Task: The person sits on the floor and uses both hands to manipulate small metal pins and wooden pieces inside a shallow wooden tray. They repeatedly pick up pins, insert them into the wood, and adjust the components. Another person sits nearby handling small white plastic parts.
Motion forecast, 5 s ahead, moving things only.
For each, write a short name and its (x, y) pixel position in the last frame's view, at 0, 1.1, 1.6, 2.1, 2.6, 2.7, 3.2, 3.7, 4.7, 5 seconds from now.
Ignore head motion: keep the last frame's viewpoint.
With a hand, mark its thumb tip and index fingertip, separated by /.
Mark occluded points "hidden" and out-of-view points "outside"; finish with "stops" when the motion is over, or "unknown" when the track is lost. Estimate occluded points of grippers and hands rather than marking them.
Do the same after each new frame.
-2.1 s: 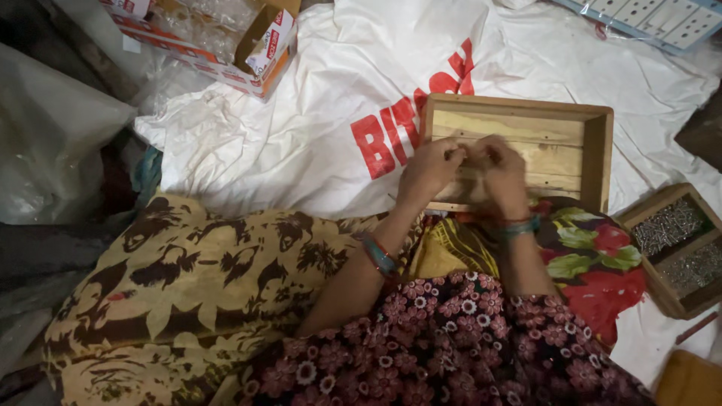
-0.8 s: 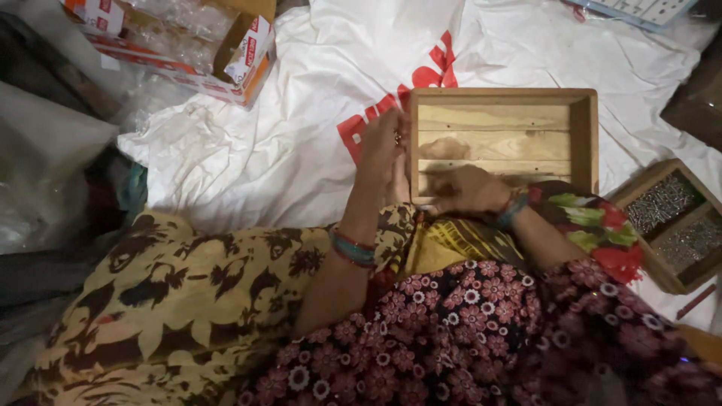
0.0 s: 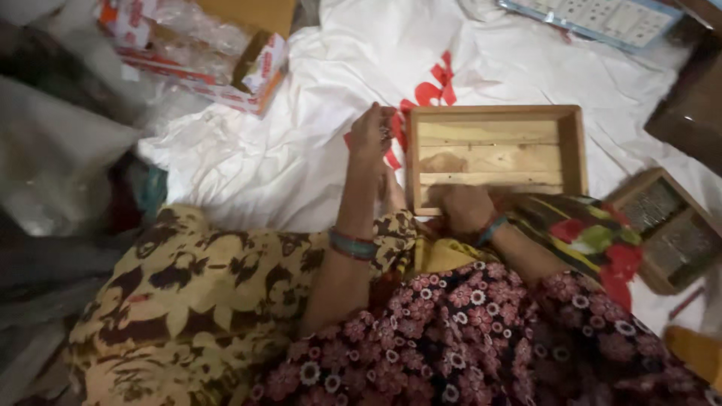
bunch of small metal pins: (386, 132) (445, 189) hidden hidden hidden hidden (455, 199) (453, 192) hidden hidden
left hand: (376, 106)/(392, 113) (455, 166)/(457, 172) (452, 168)/(450, 168) (455, 174)/(452, 175) (455, 170)/(455, 172) (457, 170)/(461, 176) (442, 166)/(455, 170) (462, 171)/(462, 180) (447, 171)/(444, 173) (444, 170)/(442, 171)
right hand: (433, 223)/(431, 205) (455, 164)/(450, 166) (460, 168)/(458, 165) (456, 190)/(448, 179) (461, 178)/(455, 174) (468, 177)/(458, 172) (446, 192)/(445, 191) (460, 170)/(455, 172) (462, 172)/(462, 168) (466, 169)/(465, 165)

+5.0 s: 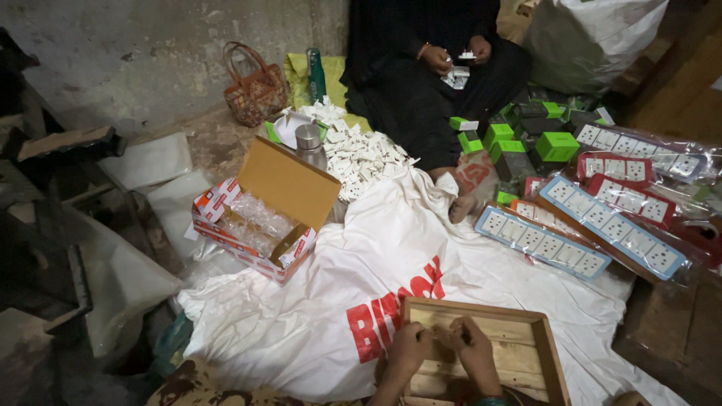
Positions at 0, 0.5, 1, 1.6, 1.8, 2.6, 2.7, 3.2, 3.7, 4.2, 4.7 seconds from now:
left hand: (428, 326)/(426, 328) (431, 327)/(437, 336) (431, 329)/(439, 339) (444, 332)/(442, 338) (444, 332)/(445, 341) (436, 333)/(432, 334) (440, 328)/(431, 325) (430, 319)/(441, 334) (433, 323)/(439, 344) (436, 330)/(441, 335) (442, 337)/(436, 338)
right hand: (450, 330)/(448, 325) (458, 330)/(456, 328) (434, 348)/(434, 346) (450, 332)/(442, 333) (441, 336)/(436, 341) (446, 357)/(439, 337) (448, 338)/(442, 334) (461, 331)/(454, 325) (437, 361)/(433, 351) (441, 334)/(441, 339) (442, 326)/(438, 341)

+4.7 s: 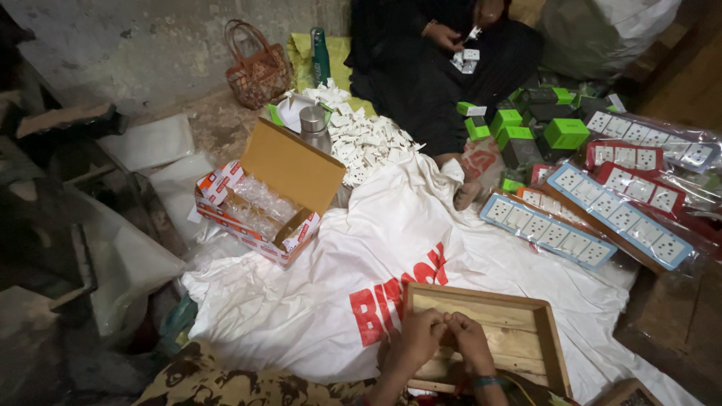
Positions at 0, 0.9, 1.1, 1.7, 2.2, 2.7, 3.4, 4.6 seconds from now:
left hand: (445, 322)/(439, 322) (434, 319)/(430, 320) (438, 322)/(436, 324) (437, 317)/(438, 320) (435, 313)/(438, 317) (433, 313)/(437, 317) (443, 318)/(440, 326) (436, 306)/(447, 322)
right hand: (445, 312)/(441, 326) (454, 320)/(449, 319) (442, 341)/(434, 324) (445, 323)/(443, 322) (459, 314)/(454, 311) (433, 332)/(434, 319) (438, 335)/(433, 326) (468, 320)/(464, 315)

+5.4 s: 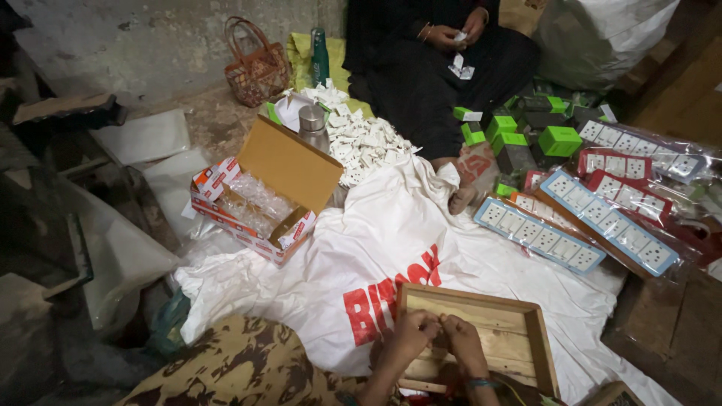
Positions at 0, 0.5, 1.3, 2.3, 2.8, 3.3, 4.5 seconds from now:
left hand: (444, 319)/(446, 316) (441, 317)/(441, 323) (436, 311)/(440, 324) (428, 315)/(423, 321) (429, 315)/(425, 321) (431, 316)/(429, 328) (433, 312)/(439, 321)
right hand: (441, 312)/(436, 326) (438, 317)/(435, 321) (432, 324)/(432, 325) (445, 325)/(443, 323) (438, 329)/(435, 326) (438, 327)/(433, 328) (432, 338)/(431, 332)

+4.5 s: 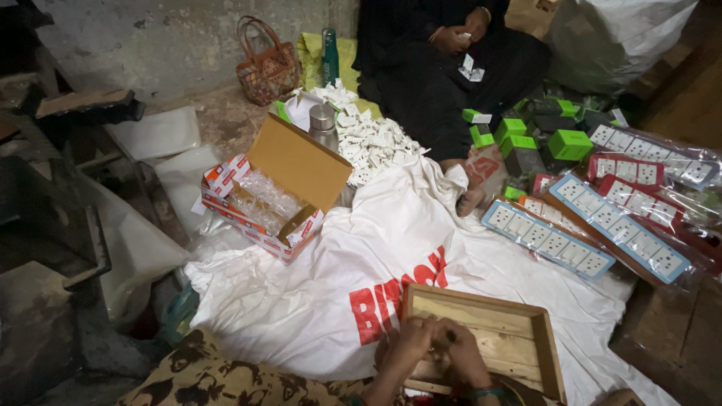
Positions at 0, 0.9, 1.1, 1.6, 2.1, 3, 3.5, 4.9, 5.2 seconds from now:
bunch of small metal pins: hidden hidden hidden (461, 353) (460, 365) (465, 372) (463, 373) (453, 360) (452, 359)
left hand: (438, 313)/(444, 323) (443, 322)/(440, 326) (447, 326)/(444, 324) (457, 344)/(453, 341) (458, 332)/(463, 343) (463, 361)/(461, 357) (470, 357)/(473, 356) (462, 361)/(459, 357) (462, 355)/(458, 351)
right hand: (436, 339)/(435, 334) (447, 331)/(449, 329) (450, 346)/(446, 335) (467, 355)/(462, 346) (503, 347)/(496, 340) (471, 348)/(472, 353) (477, 343)/(473, 346) (478, 364)/(478, 357) (481, 359)/(478, 354)

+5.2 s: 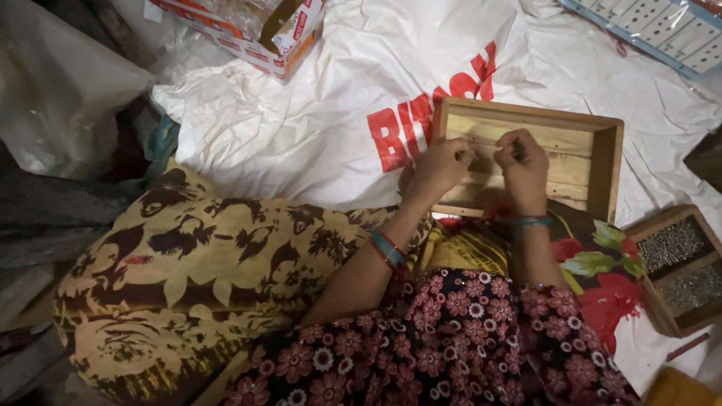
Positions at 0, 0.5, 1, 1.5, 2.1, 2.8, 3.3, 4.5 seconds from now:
bunch of small metal pins: (461, 157) (471, 168) (468, 174) (467, 169) (466, 174) (464, 180) (457, 180) hidden
left hand: (472, 152)/(469, 149) (477, 149)/(482, 156) (465, 127)/(476, 136) (468, 141)/(474, 147) (483, 169)/(478, 159) (482, 150)/(490, 156) (464, 163)/(468, 163) (452, 160)/(448, 162)
right hand: (492, 154)/(490, 149) (485, 156)/(483, 153) (475, 164)/(473, 155) (488, 153)/(489, 153) (489, 154)/(489, 159) (481, 161)/(481, 155) (473, 156)/(471, 154) (457, 185)/(452, 174)

